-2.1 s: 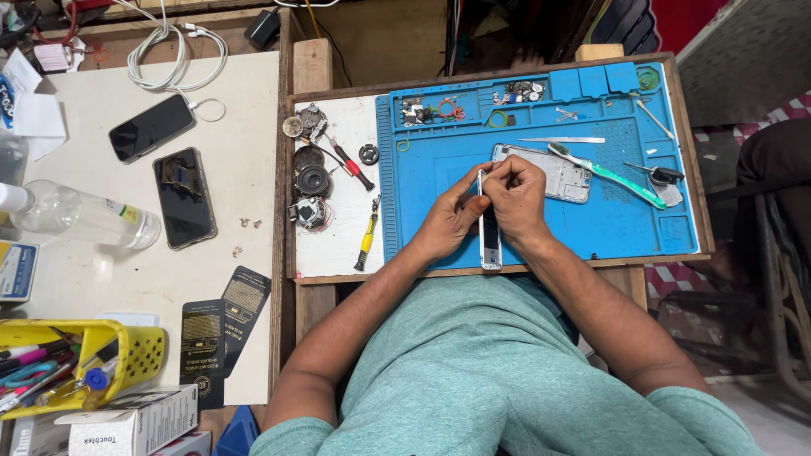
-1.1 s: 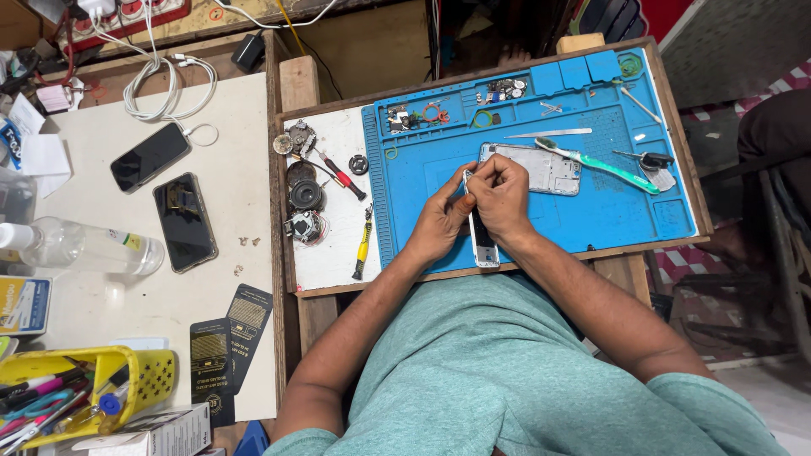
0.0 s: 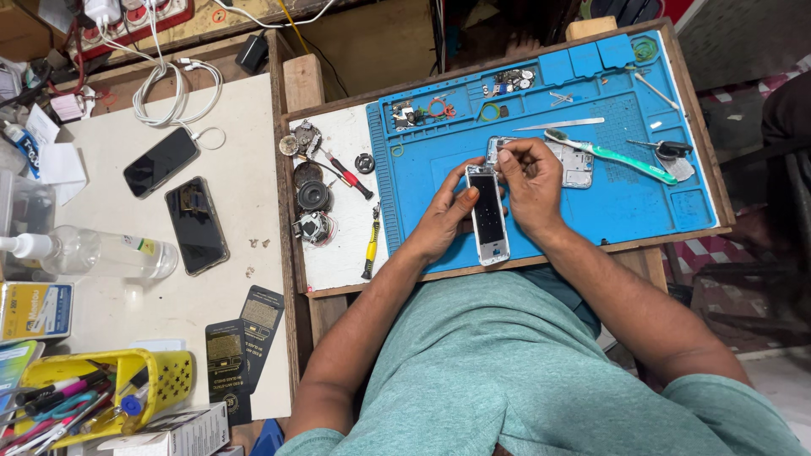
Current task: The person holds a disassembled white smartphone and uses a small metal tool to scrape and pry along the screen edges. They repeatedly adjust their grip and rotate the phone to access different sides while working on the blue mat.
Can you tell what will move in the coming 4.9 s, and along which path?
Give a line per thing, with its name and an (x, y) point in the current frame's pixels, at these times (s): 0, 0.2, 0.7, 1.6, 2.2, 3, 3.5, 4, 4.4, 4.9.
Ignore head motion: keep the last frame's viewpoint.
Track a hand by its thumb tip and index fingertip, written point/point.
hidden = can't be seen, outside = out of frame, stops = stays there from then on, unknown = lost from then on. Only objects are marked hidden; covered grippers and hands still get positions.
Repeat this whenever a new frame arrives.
white smartphone frame with black inner panel: (487, 214) (487, 208) (481, 198) (483, 196) (482, 195) (480, 193) (481, 193) (472, 195) (471, 203) (470, 206)
small metal scraping tool: (499, 153) (494, 156) (490, 159) (483, 166) stops
left hand: (474, 190)/(479, 161) (478, 195)/(472, 156) (474, 197)/(457, 145) (478, 206)/(467, 154) (477, 203)/(466, 154) (476, 202)/(462, 151) (476, 202)/(462, 152) (464, 194)/(455, 151) (469, 198)/(463, 157) (471, 189)/(470, 168)
right hand: (500, 155)/(501, 154) (497, 155)/(495, 154) (494, 158)/(491, 156) (488, 165)/(486, 163) stops

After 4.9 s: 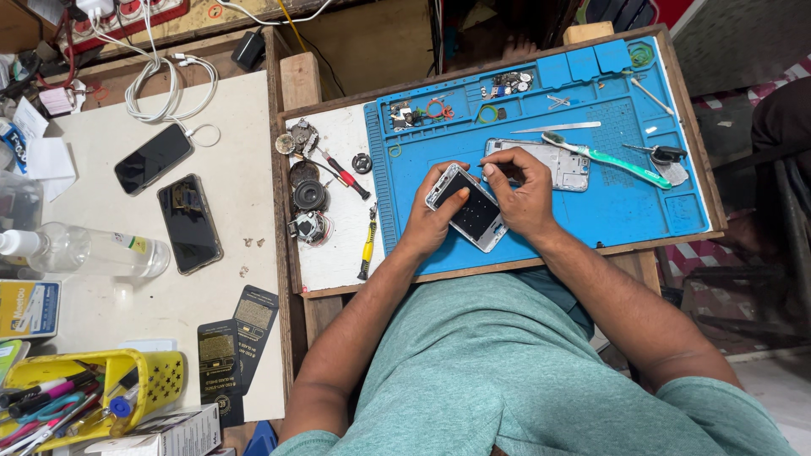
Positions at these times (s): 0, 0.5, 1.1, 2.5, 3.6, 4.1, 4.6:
white smartphone frame with black inner panel: (466, 208) (468, 209) (452, 190) (470, 221) (462, 201) stops
left hand: (468, 190)/(466, 169) (467, 192)/(470, 170) (438, 171)/(432, 153) (448, 185)/(497, 208) (451, 182)/(484, 191) (451, 180)/(484, 190) (435, 170)/(483, 181)

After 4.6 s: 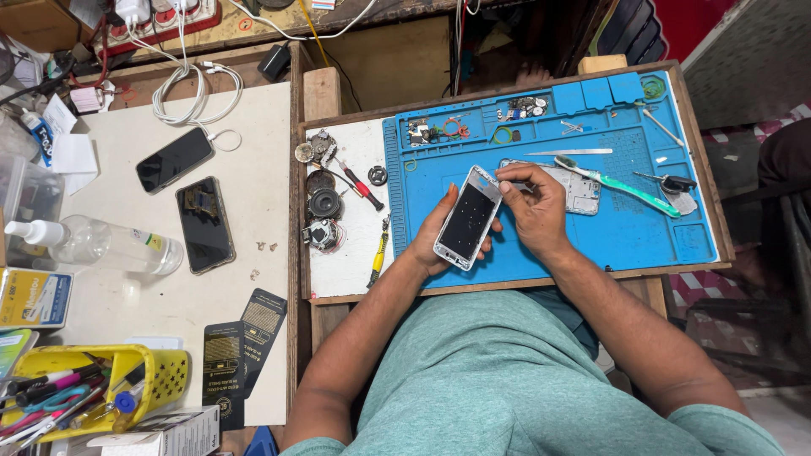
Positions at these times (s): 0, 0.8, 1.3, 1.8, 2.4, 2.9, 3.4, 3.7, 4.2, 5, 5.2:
white smartphone frame with black inner panel: (469, 218) (468, 217) (470, 218) (472, 220) (468, 218) (469, 220) (467, 220) (468, 221) (466, 217) (460, 201) (461, 212)
left hand: (447, 187)/(494, 200) (448, 187)/(494, 199) (452, 187)/(495, 202) (455, 188)/(495, 201) (453, 186)/(494, 199) (454, 187)/(496, 197) (453, 187)/(496, 198) (453, 187)/(497, 198) (447, 185)/(490, 193) (434, 186)/(435, 153) (440, 191)/(440, 160)

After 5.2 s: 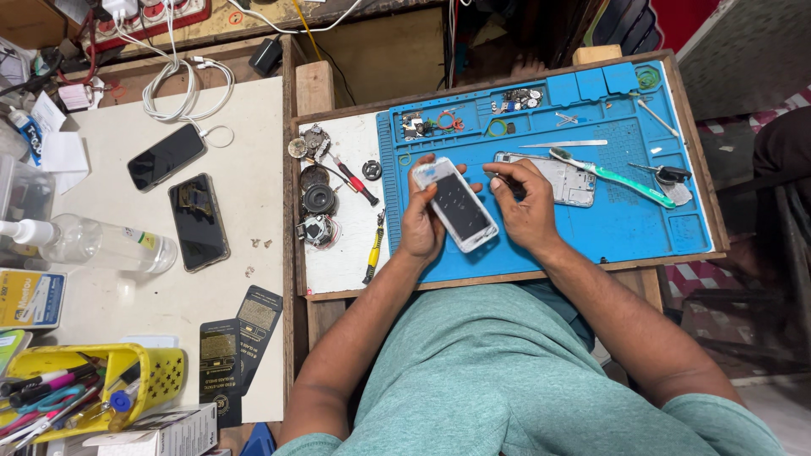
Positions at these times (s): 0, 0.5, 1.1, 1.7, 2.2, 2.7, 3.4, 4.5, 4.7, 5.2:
left hand: (435, 185)/(435, 154) (448, 186)/(439, 153) (450, 187)/(440, 161) (461, 193)/(432, 159) (459, 196)/(422, 165) (458, 195)/(423, 166) (460, 194)/(423, 164) (461, 192)/(423, 163) (460, 192)/(423, 163) (445, 189)/(423, 165)

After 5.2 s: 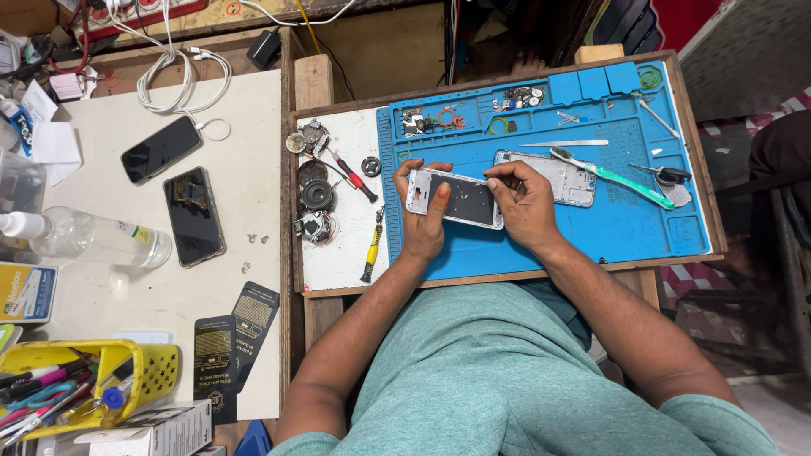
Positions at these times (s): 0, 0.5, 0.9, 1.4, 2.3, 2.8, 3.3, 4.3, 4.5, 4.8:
white smartphone frame with black inner panel: (455, 199) (457, 198) (457, 198) (457, 197) (459, 196) (459, 194) (455, 195) (461, 232) (463, 227) (463, 214)
small metal scraping tool: (485, 179) (487, 177) (488, 177) (488, 177) (493, 175) (500, 168) (495, 170) (488, 184) (491, 178) (494, 173)
left hand: (445, 187)/(422, 162) (437, 183)/(424, 164) (443, 184)/(425, 164) (447, 184)/(426, 164) (458, 191)/(425, 163) (467, 202)/(422, 167) (465, 209)/(418, 171) (457, 196)/(488, 195) (458, 194)/(488, 191) (450, 183)/(483, 179)
right hand: (489, 181)/(486, 176) (490, 179)/(488, 173) (490, 179)/(488, 173) (491, 178)/(488, 173) (497, 175)/(496, 171) (502, 170)/(501, 164) (499, 171)/(498, 167) (492, 185)/(492, 179) (495, 179)/(496, 173) (497, 175)/(498, 168)

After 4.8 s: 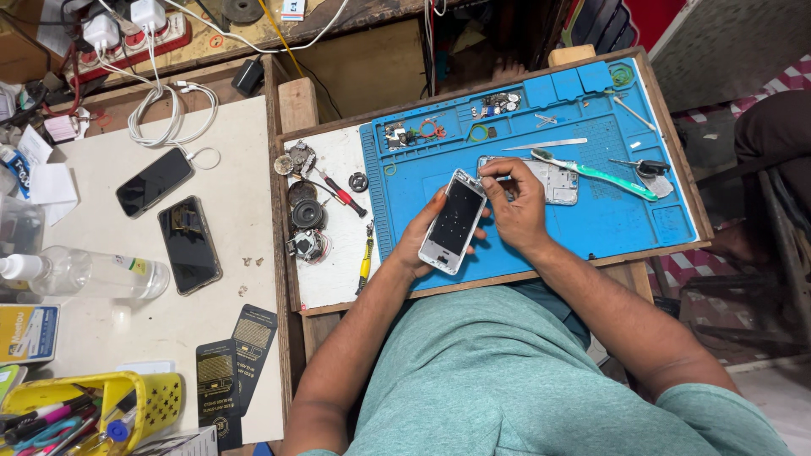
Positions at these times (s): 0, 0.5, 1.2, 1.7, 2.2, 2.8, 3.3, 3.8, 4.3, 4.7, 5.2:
white smartphone frame with black inner panel: (454, 222) (455, 219) (455, 218) (453, 219) (451, 228) (424, 231) (461, 234) stops
left hand: (438, 192)/(471, 185) (438, 190)/(475, 192) (432, 187)/(477, 191) (436, 189)/(474, 193) (438, 202)/(455, 181) (412, 197)/(438, 188) (449, 207)/(465, 189) (459, 204)/(477, 182) stops
right hand: (483, 180)/(484, 174) (479, 183)/(477, 178) (489, 174)/(488, 170) (473, 190)/(473, 185) (458, 195)/(456, 187) (440, 189)/(437, 180) (467, 195)/(469, 186) stops

